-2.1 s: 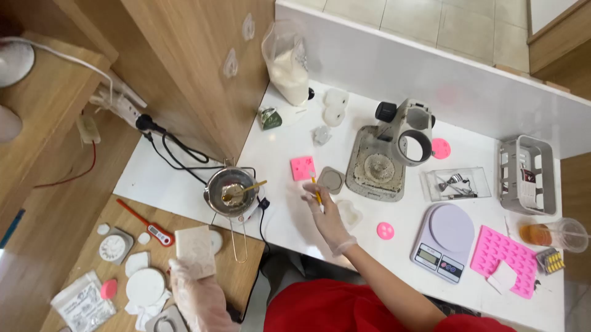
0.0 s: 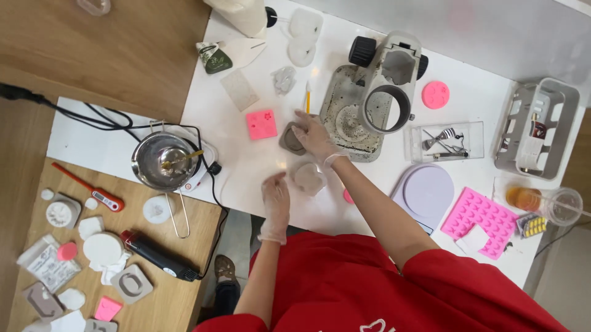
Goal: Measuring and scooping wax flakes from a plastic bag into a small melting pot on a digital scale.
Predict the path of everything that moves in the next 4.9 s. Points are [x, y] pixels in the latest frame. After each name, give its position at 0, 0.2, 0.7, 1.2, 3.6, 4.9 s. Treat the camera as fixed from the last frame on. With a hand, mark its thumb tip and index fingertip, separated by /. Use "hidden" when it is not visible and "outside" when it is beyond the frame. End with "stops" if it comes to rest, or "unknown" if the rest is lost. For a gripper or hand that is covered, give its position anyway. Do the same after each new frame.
clear plastic bag of wax flakes: [240, 14] [240, 14] [240, 14] [240, 14] [228, 132] outside
left hand: [281, 180]/[285, 172] [293, 213]/[292, 209] [283, 212]/[286, 207] [220, 258]/[233, 245] [154, 317]/[196, 270] [206, 299]/[217, 278]
right hand: [294, 126]/[295, 112] [294, 139]/[293, 128] [299, 193]/[290, 180] [243, 197]/[234, 186] [294, 163]/[250, 155] outside

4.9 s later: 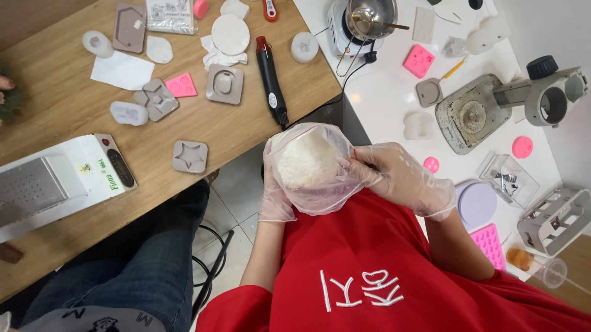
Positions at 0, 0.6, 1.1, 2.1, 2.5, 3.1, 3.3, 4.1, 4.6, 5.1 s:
clear plastic bag of wax flakes: [312, 168] [347, 178] [353, 173] [427, 119] [423, 100] [433, 81] [435, 74] [421, 72] [424, 75] [437, 76]
long gold spoon: [383, 23] [383, 23] [383, 23] [383, 23] [383, 23] [383, 23] [383, 23] outside [413, 10] [461, 62]
left hand: [293, 163]/[324, 151] [310, 163]/[329, 143] [282, 135]/[298, 126] [379, 107]/[389, 115] [358, 115]/[370, 125] [393, 89]/[383, 78] [386, 83]/[385, 82] [391, 96]/[389, 80] [394, 88]/[381, 73] [397, 98]/[397, 64]
right hand: [343, 162]/[369, 180] [363, 146]/[359, 121] [330, 154]/[317, 157] [435, 94]/[438, 95] [426, 66]/[429, 64] [417, 50]/[414, 40] [401, 34]/[409, 27] outside [419, 12]/[411, 12] [517, 53]/[495, 58]

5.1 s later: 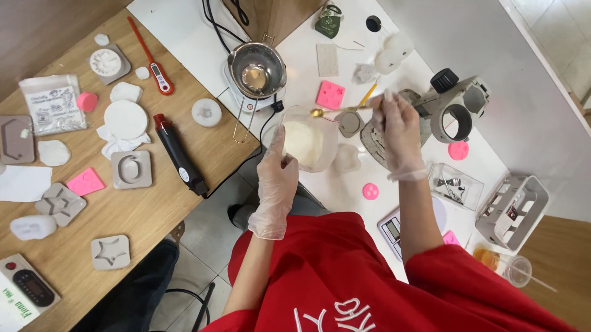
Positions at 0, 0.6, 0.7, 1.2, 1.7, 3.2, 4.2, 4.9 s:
long gold spoon: [342, 110] [331, 142] [332, 148] [328, 135] [312, 141] [327, 72] [344, 102] [322, 144]
left hand: [288, 157]/[280, 124] [302, 163]/[293, 131] [299, 161]/[290, 130] [294, 161]/[288, 128] [295, 162]/[290, 126] [290, 153]/[284, 116] [292, 154]/[289, 117] [303, 163]/[301, 126]
right hand: [388, 94]/[370, 101] [345, 148]/[339, 142] [345, 148]/[343, 142] [341, 131]/[343, 135] [326, 134]/[328, 140] [360, 59]/[354, 72] [383, 93]/[379, 97] [335, 142]/[336, 147]

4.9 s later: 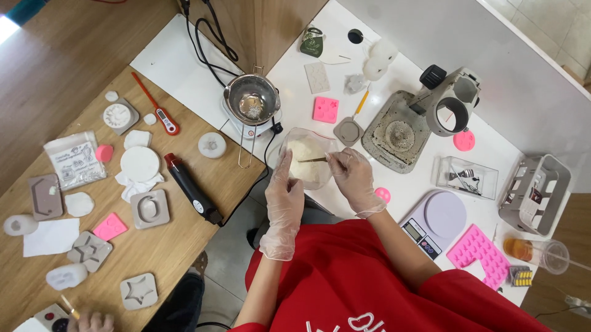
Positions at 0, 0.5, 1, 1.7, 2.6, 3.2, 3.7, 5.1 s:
clear plastic bag of wax flakes: [307, 159] [304, 158] [302, 154] [296, 147] [293, 147] [302, 154] [308, 156] [301, 149]
long gold spoon: [315, 160] [318, 157] [328, 153] [331, 136] [275, 80] [322, 142] [317, 145] [336, 147]
left hand: [296, 181]/[289, 146] [295, 180]/[289, 144] [289, 175]/[282, 139] [283, 168]/[276, 135] [279, 165]/[271, 138] [288, 166]/[278, 135] [295, 175]/[287, 144] [286, 163]/[278, 137]
right hand: [327, 156]/[330, 161] [338, 152]/[337, 158] [361, 146]/[358, 153] [364, 117]/[362, 129] [289, 70]/[294, 78] [338, 143]/[345, 147] [331, 143]/[333, 149] [366, 135]/[365, 141]

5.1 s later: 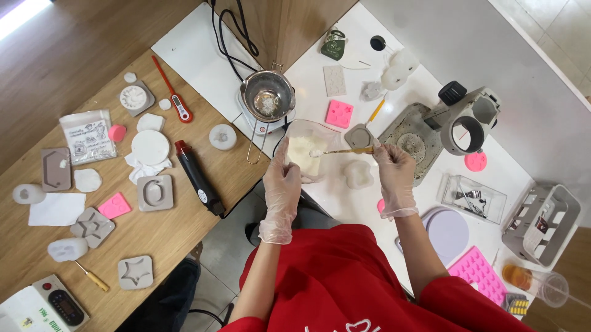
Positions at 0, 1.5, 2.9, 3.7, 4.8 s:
long gold spoon: [344, 151] [333, 91] [329, 150] [342, 138] [284, 80]
left hand: [292, 163]/[287, 137] [288, 167]/[281, 138] [300, 174]/[294, 143] [288, 155]/[282, 131] [287, 156]/[282, 130]
right hand: [374, 142]/[373, 148] [365, 72]/[362, 84] [353, 146]/[351, 151] [373, 128]/[371, 137] [296, 72]/[301, 76]

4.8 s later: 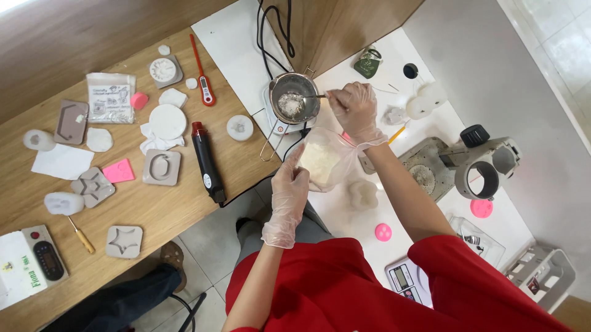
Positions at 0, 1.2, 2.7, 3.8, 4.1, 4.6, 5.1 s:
clear plastic bag of wax flakes: [325, 160] [331, 172] [327, 164] [329, 167] [334, 168] [331, 169] [328, 170]
long gold spoon: [314, 97] [337, 165] [358, 115] [354, 165] [346, 161] [337, 163] [341, 170]
left hand: [302, 171]/[302, 145] [315, 188]/[319, 157] [305, 178]/[306, 147] [310, 178]/[309, 146] [316, 186]/[316, 154] [314, 186]/[316, 153] [309, 183]/[311, 150]
right hand: [328, 92]/[331, 96] [355, 166]/[351, 169] [393, 107]/[388, 117] [377, 162]/[379, 174] [359, 164]/[361, 171] [355, 165]/[354, 170] [368, 171]/[365, 177]

